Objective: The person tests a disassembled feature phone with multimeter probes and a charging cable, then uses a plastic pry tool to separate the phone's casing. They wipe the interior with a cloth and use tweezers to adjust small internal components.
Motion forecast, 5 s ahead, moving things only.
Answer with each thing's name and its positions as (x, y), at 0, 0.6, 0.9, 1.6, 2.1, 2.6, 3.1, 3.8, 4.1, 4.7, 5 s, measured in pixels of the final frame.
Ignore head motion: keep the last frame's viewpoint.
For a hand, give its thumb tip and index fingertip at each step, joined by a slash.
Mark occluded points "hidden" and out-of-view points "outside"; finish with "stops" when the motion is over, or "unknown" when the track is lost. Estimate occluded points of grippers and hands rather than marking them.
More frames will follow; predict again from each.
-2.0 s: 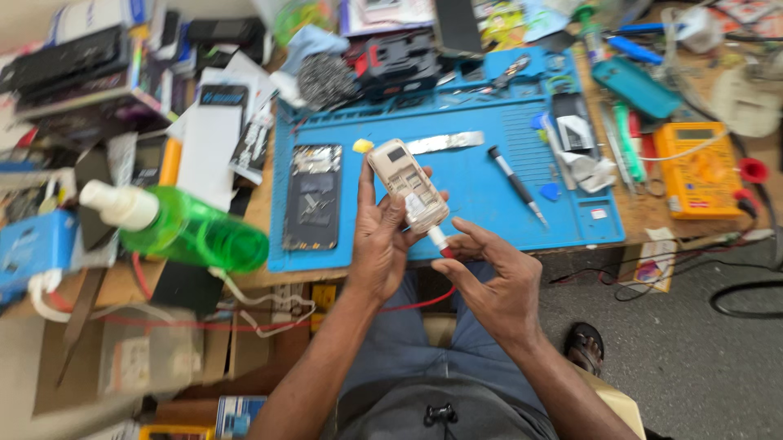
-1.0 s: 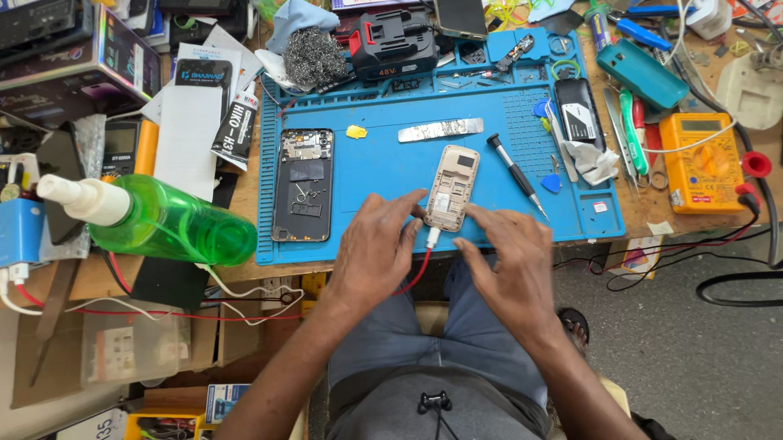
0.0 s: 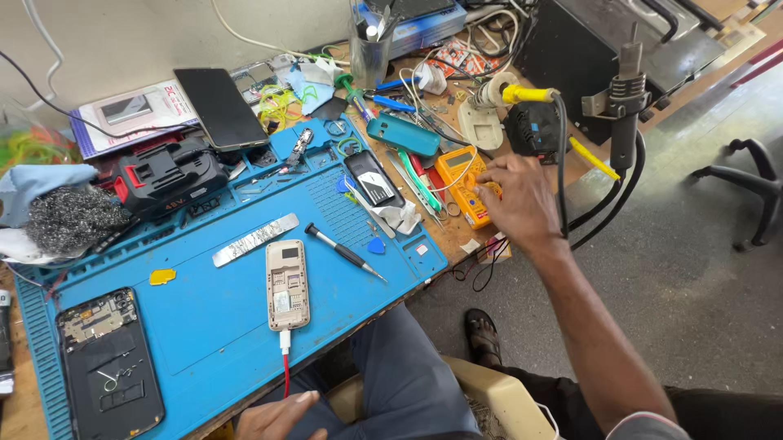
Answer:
red multimeter probe: hidden hidden hidden (451, 321) (388, 422) (393, 417) (179, 385) (212, 351) (220, 341) (254, 341) (261, 339)
black multimeter probe: hidden hidden hidden (432, 339) (449, 436) (409, 388) (363, 335) (300, 312) (308, 305) (318, 309) (315, 310)
left hand: (323, 427)/(309, 393) (297, 434)/(296, 406) outside/(310, 420) (413, 403)/(394, 344) (447, 409)/(451, 402) (364, 418)/(376, 378) (187, 391)/(162, 393) (236, 347)/(221, 340) (241, 340)/(224, 332) (263, 344)/(249, 329) (266, 345)/(256, 329)
right hand: (479, 193)/(482, 184) (479, 198)/(475, 181) (450, 283)/(448, 276) (444, 333)/(439, 344) (416, 422)/(407, 408) (382, 429)/(381, 401) (337, 333)/(338, 314) (290, 326)/(284, 315) (296, 321)/(294, 313) (300, 329)/(302, 321) (298, 330)/(299, 320)

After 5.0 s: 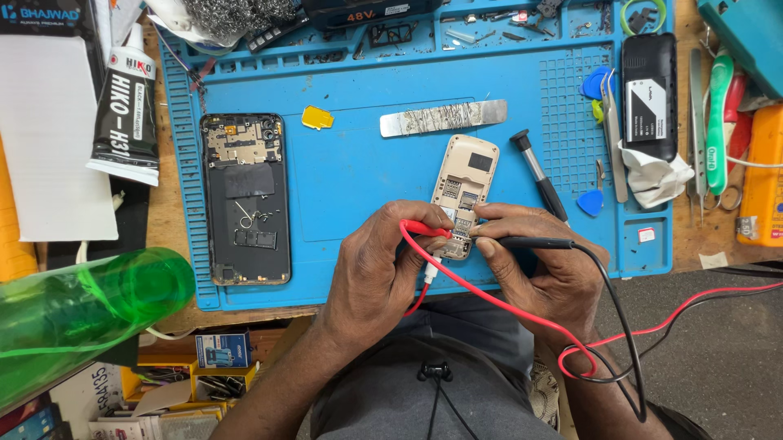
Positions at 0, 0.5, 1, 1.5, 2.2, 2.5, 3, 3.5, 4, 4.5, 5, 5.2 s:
beige feature phone: (464, 196) (464, 196) (464, 196) (464, 196) (464, 196) (464, 196) (464, 196) (464, 196) (464, 196) (464, 196) (464, 196) (431, 192)
red multimeter probe: (426, 229) (398, 207) (384, 195) (393, 212) (405, 221) (403, 223) (405, 224) (391, 216) (371, 210) (381, 195) (554, 302) hidden
black multimeter probe: (529, 242) (510, 212) (503, 207) (510, 224) (510, 231) (511, 235) (510, 235) (505, 231) (507, 228) (525, 221) (527, 290) hidden
left hand: (430, 239)/(431, 220) (417, 210)/(414, 189) (403, 199)/(390, 184) (397, 227)/(399, 210) (421, 233)/(415, 214) (421, 236)/(415, 218) (421, 238)/(417, 219) (404, 224)/(409, 207) (404, 224)/(401, 221) (408, 208)/(400, 190) (429, 291)/(405, 233) (444, 235)/(408, 153)
right hand: (476, 240)/(485, 230) (478, 220)/(492, 207) (464, 224)/(480, 216) (467, 229)/(468, 218) (464, 239)/(469, 228) (463, 241)/(469, 231) (463, 242)/(468, 232) (466, 233)/(471, 225) (464, 236)/(476, 224) (487, 220)/(495, 214) (486, 301)/(484, 291) (493, 336)/(497, 315)

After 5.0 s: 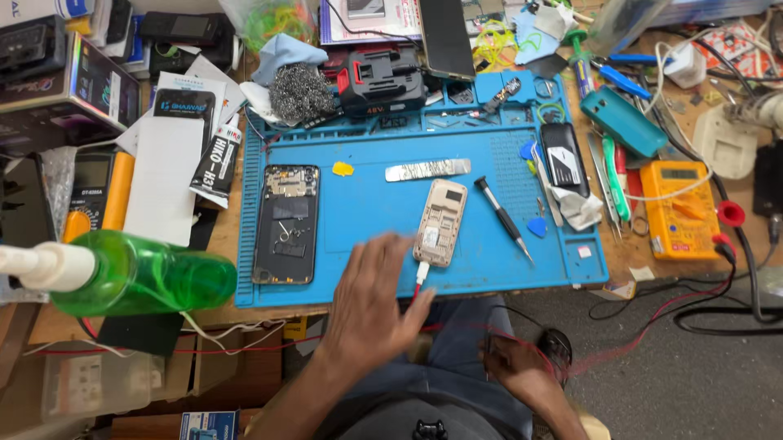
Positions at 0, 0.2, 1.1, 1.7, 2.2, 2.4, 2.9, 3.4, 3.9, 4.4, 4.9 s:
beige feature phone: (440, 222) (432, 222) outside (417, 311) (442, 249) (441, 251) (430, 261) (427, 261) (428, 260) (428, 262) (410, 245)
red charging cable: (263, 348) (263, 348) outside hidden hidden hidden hidden hidden hidden hidden hidden
white multi-plug charging cable: (226, 336) (226, 336) (226, 336) (226, 336) (226, 336) (226, 336) (226, 336) (226, 336) (226, 336) (226, 336) outside
stack of white paper sheets: (165, 177) (165, 177) (165, 177) (165, 177) (161, 135) (179, 140) (179, 135) (179, 132) (184, 133) (192, 135) (206, 135)
left hand: (429, 291)/(415, 239) (440, 258)/(419, 194) outside (22, 424)/outside (150, 231)/(152, 207) (137, 172)/(127, 155) (184, 210)/(167, 216) (167, 197)/(157, 196) (177, 192)/(172, 195) (173, 197)/(173, 196) outside
right hand: (477, 354)/(475, 347) (483, 386)/(488, 369) (345, 404)/(340, 378) (413, 331)/(413, 300) (430, 268)/(439, 237) (429, 269)/(437, 239) (418, 273)/(425, 245) (418, 276)/(425, 250) (421, 277)/(428, 249) (421, 278)/(431, 255) (416, 262)/(434, 209)

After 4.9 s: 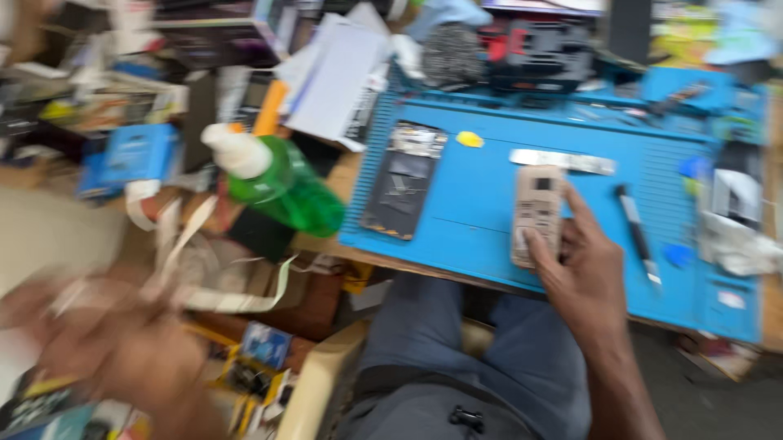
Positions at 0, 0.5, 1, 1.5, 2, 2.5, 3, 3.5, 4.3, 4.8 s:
beige feature phone: (537, 215) (575, 230) (575, 230) (575, 230) (590, 239) (584, 240) (570, 226) (574, 231) (589, 206) (589, 206)
white multi-plug charging cable: (177, 275) (449, 329) (475, 330) (574, 325) (595, 367) (593, 351) (595, 366) (599, 369) (519, 318) (519, 318)
red multimeter probe: hidden hidden hidden hidden hidden hidden hidden hidden (731, 361) (717, 386)
black multimeter probe: hidden hidden hidden hidden hidden hidden hidden hidden (731, 343) (697, 366)
left hand: (133, 235)/(113, 232) (408, 230)/(419, 225) (456, 300)/(455, 282) (542, 260)/(607, 209) (562, 265)/(613, 236) (563, 265)/(611, 238) (559, 269)/(612, 243) (564, 269)/(617, 253) (535, 371)/(558, 337) (581, 424)/(623, 393)
right hand: (531, 238)/(567, 188) (540, 304)/(531, 276) (517, 286)/(514, 275) (605, 291)/(600, 282) (612, 282)/(610, 269) (601, 277)/(600, 269) (599, 282)/(597, 277) (600, 283)/(597, 276) (709, 348)/(746, 342) (699, 364)/(691, 366)

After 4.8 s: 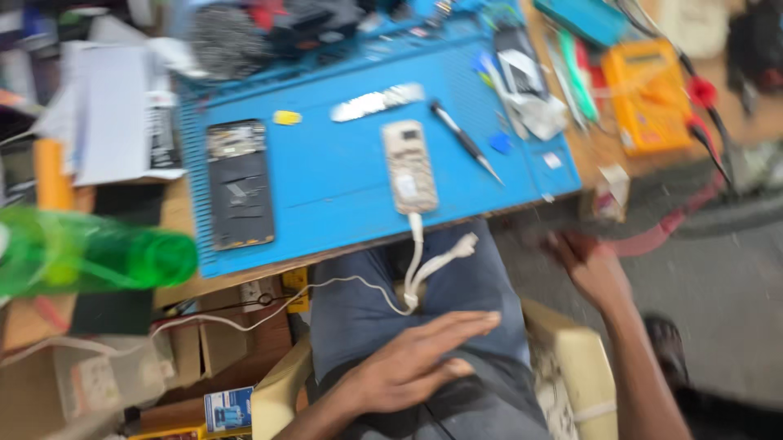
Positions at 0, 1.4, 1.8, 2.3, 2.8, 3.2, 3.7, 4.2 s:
red multimeter probe: (575, 248) (472, 185) (460, 194) (451, 189) (446, 186) (444, 184) (422, 167) (422, 169)
black multimeter probe: (557, 241) (303, 215) (343, 237) (359, 211) (370, 209) (363, 209) (347, 210) (345, 210)
left hand: (465, 373)/(485, 323) (319, 218)/(315, 207) (358, 225)/(347, 213) (380, 211)/(377, 197) (389, 215)/(386, 196) (377, 215)/(377, 198) stops
right hand: (555, 240)/(554, 242) (459, 201)/(455, 168) (448, 199)/(462, 192) (433, 192)/(447, 179) (427, 191)/(438, 177) (424, 189)/(431, 176) (398, 179)/(411, 162) (398, 182)/(410, 165)

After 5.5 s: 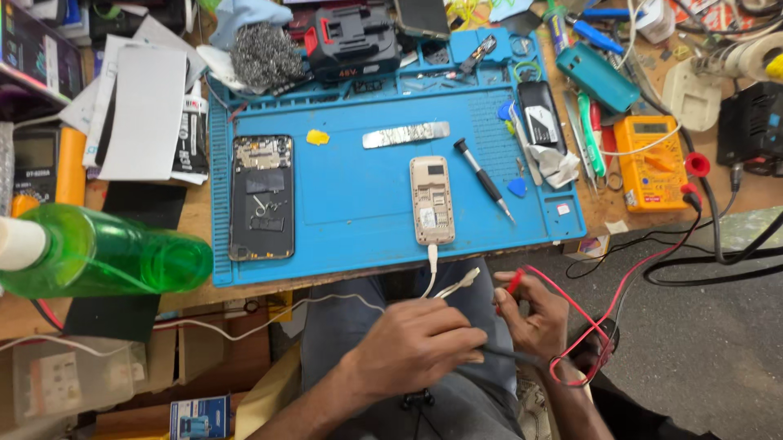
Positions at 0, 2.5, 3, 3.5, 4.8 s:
beige feature phone: (432, 200) (432, 200) (432, 200) (452, 201) (392, 200)
red charging cable: hidden outside (86, 367) hidden hidden
left hand: (473, 363)/(474, 339) outside (8, 410)/outside (107, 366)/(55, 376) (367, 199)/(407, 179)

